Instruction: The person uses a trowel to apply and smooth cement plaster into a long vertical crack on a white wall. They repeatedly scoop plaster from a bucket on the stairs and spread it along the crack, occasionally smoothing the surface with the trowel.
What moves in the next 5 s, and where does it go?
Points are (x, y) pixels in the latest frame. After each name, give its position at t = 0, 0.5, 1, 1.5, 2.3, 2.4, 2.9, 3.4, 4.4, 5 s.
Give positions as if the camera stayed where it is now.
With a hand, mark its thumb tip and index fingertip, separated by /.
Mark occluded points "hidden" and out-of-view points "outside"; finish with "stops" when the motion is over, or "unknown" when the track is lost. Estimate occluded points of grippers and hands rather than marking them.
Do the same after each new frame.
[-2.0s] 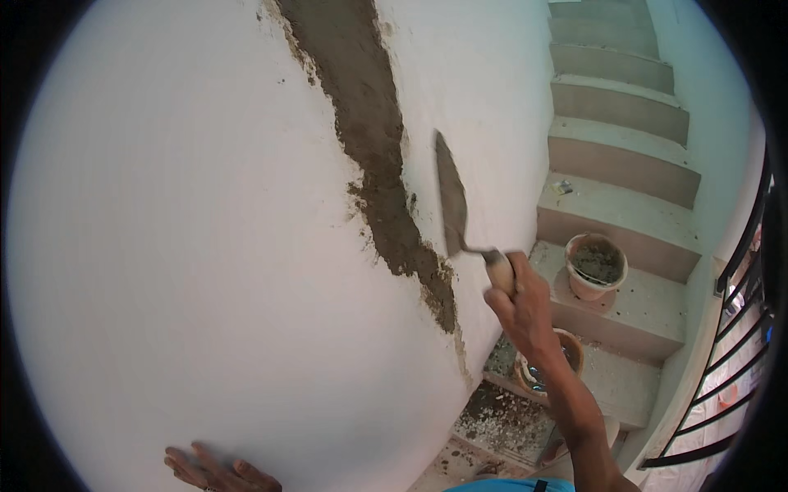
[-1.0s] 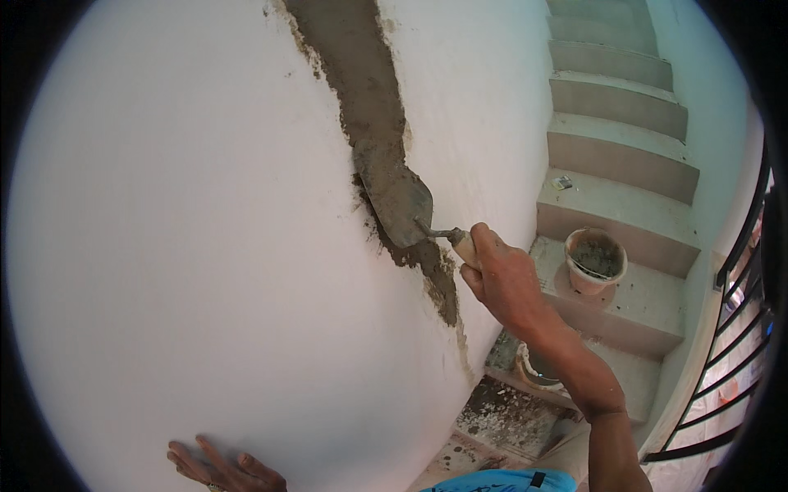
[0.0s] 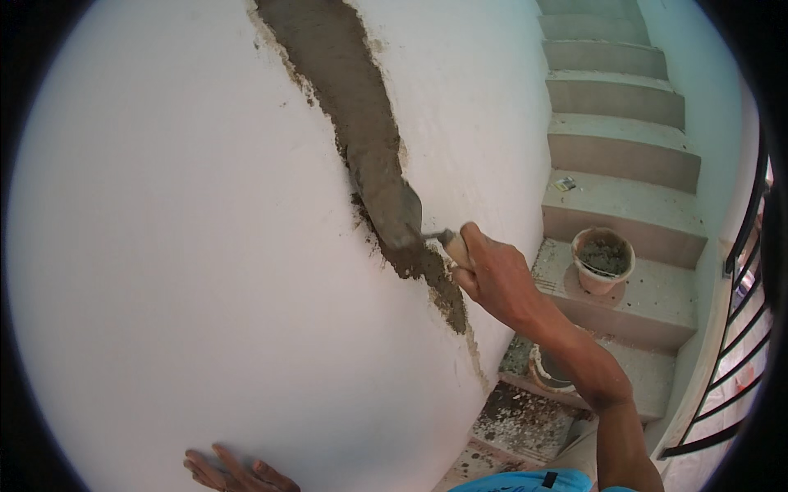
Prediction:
metal trowel with wooden handle: (399, 218) (400, 225) (407, 244) (408, 242) (421, 178) (418, 194) (410, 208) (405, 196) (470, 379) (437, 294)
right hand: (461, 266)/(473, 246) (461, 271)/(472, 252) (463, 286)/(474, 268) (462, 292)/(473, 272) (471, 243)/(483, 224) (465, 251)/(477, 232) (459, 261)/(473, 243) (458, 249)/(471, 231) (494, 415)/(501, 399) (468, 344)/(476, 323)

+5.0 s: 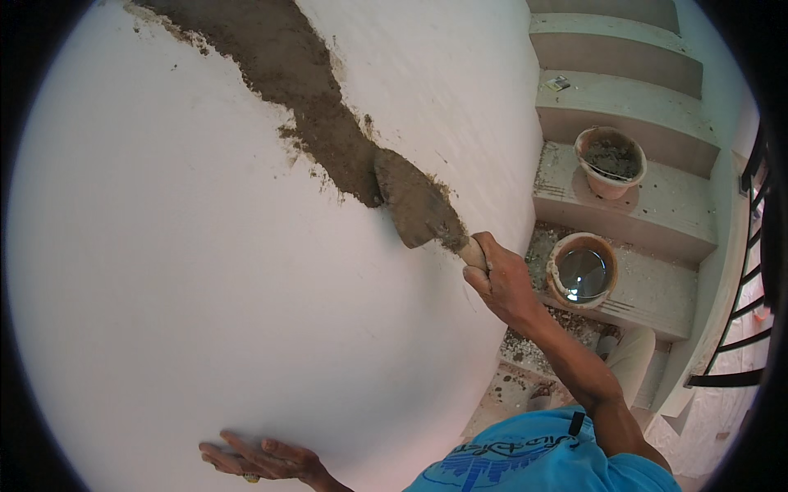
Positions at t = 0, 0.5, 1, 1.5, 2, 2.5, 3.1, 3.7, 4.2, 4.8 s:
metal trowel with wooden handle: (425, 218) (418, 234) (414, 230) (395, 237) (363, 268) (328, 224) (306, 163) (376, 270) (364, 229) (405, 266)
right hand: (469, 270)/(475, 245) (466, 287)/(474, 259) (468, 285)/(478, 264) (455, 290)/(465, 264) (436, 309)/(444, 283) (400, 278)/(414, 254) (385, 233)/(398, 215) (436, 316)/(443, 292) (425, 289)/(436, 264) (452, 322)/(457, 302)

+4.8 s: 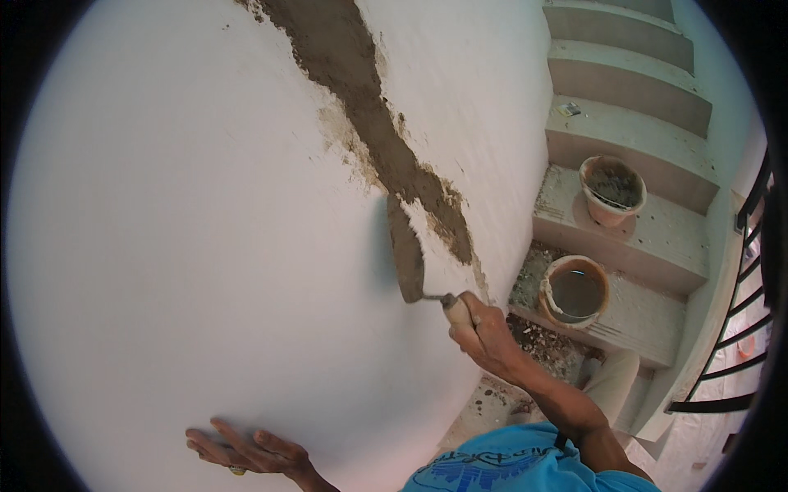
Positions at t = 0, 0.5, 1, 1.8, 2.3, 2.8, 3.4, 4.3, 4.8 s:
metal trowel with wooden handle: (411, 268) (434, 235) (461, 254) (448, 238) (450, 253) (461, 257) (438, 230) (620, 227) (632, 188)
left hand: (253, 436)/(210, 418) (253, 436)/(210, 418) (255, 435)/(209, 416) (252, 437)/(207, 419) (252, 436)/(206, 419) (252, 436)/(209, 417) (251, 432)/(208, 415) (276, 404)/(211, 392) (289, 373)/(220, 366)
right hand: (452, 327)/(459, 308) (461, 291)/(474, 271) (478, 305)/(490, 290) (469, 289)/(478, 273) (478, 304)/(490, 287) (488, 310)/(498, 295) (472, 293)/(483, 271) (630, 266)/(628, 273) (653, 203)/(655, 206)

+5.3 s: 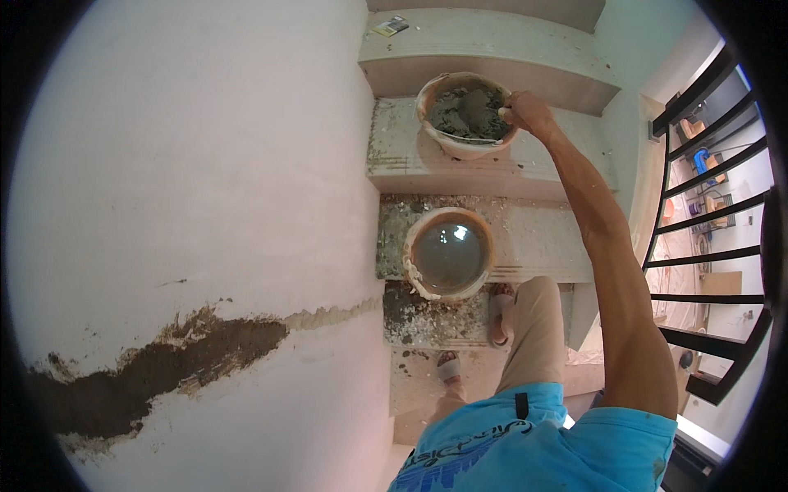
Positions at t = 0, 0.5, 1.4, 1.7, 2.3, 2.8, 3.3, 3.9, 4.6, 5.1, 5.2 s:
metal trowel with wooden handle: (481, 109) (472, 111) (462, 110) (473, 109) (437, 222) (322, 369) (180, 412) (122, 411) (163, 424) (119, 391) (127, 394)
right hand: (506, 113)/(510, 107) (500, 114)/(503, 113) (492, 118)/(499, 126) (506, 126)/(511, 135) (474, 275)/(457, 266) (409, 454)/(365, 398) (330, 490)/(257, 423) (270, 462)/(185, 446) (304, 465)/(231, 461) (273, 431)/(183, 441) (277, 432)/(190, 443)

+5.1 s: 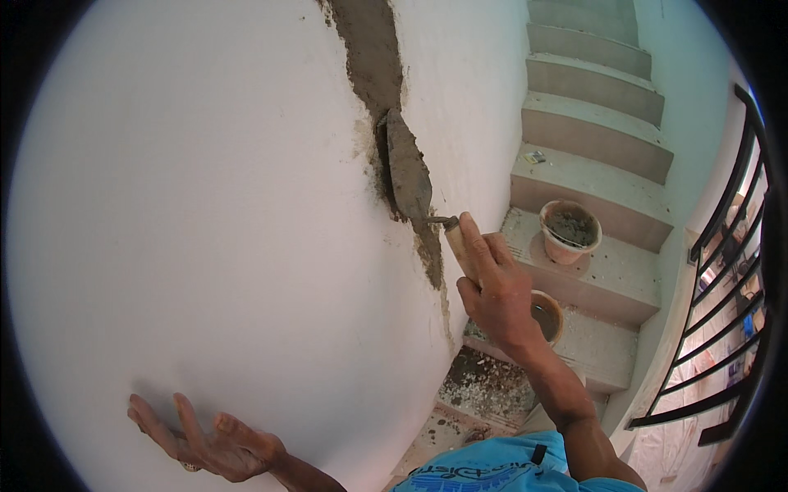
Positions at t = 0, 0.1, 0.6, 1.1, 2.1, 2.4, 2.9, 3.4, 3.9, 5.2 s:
metal trowel with wooden handle: (414, 193) (410, 200) (422, 212) (421, 206) (421, 224) (421, 209) (430, 211) (447, 228) (466, 250) (467, 251)
right hand: (470, 276)/(469, 216) (466, 283)/(464, 225) (476, 299)/(477, 235) (475, 290)/(476, 227) (478, 299)/(472, 243) (481, 293)/(476, 239) (492, 295)/(485, 239) (510, 308)/(502, 251) (538, 319)/(520, 266) (534, 322)/(525, 266)

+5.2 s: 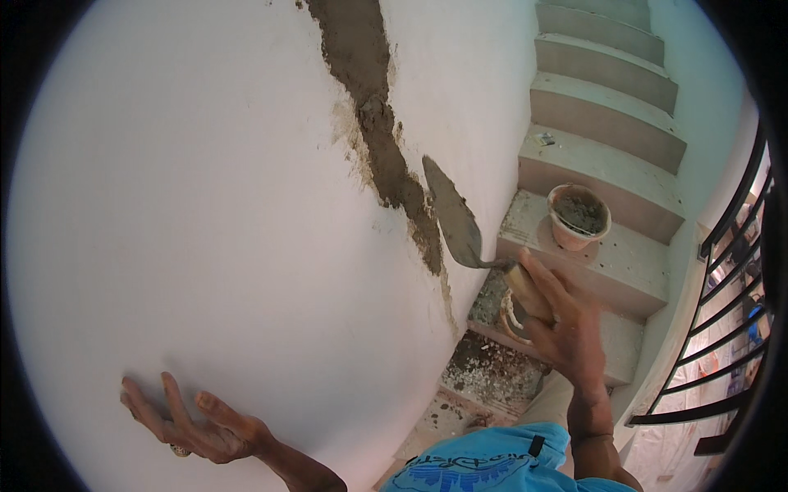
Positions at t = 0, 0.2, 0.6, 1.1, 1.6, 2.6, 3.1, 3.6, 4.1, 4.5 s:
metal trowel with wooden handle: (463, 236) (425, 218) (406, 186) (410, 188) (402, 168) (421, 196) (423, 137) (421, 139) (435, 161) (434, 199)
right hand: (532, 315)/(524, 254) (487, 299)/(482, 235) (456, 277)/(456, 215) (459, 276)/(458, 218) (454, 239)/(445, 198) (478, 265)/(474, 211) (496, 199)/(480, 145) (500, 194)/(479, 143) (518, 204)/(494, 159) (526, 211)/(494, 179)

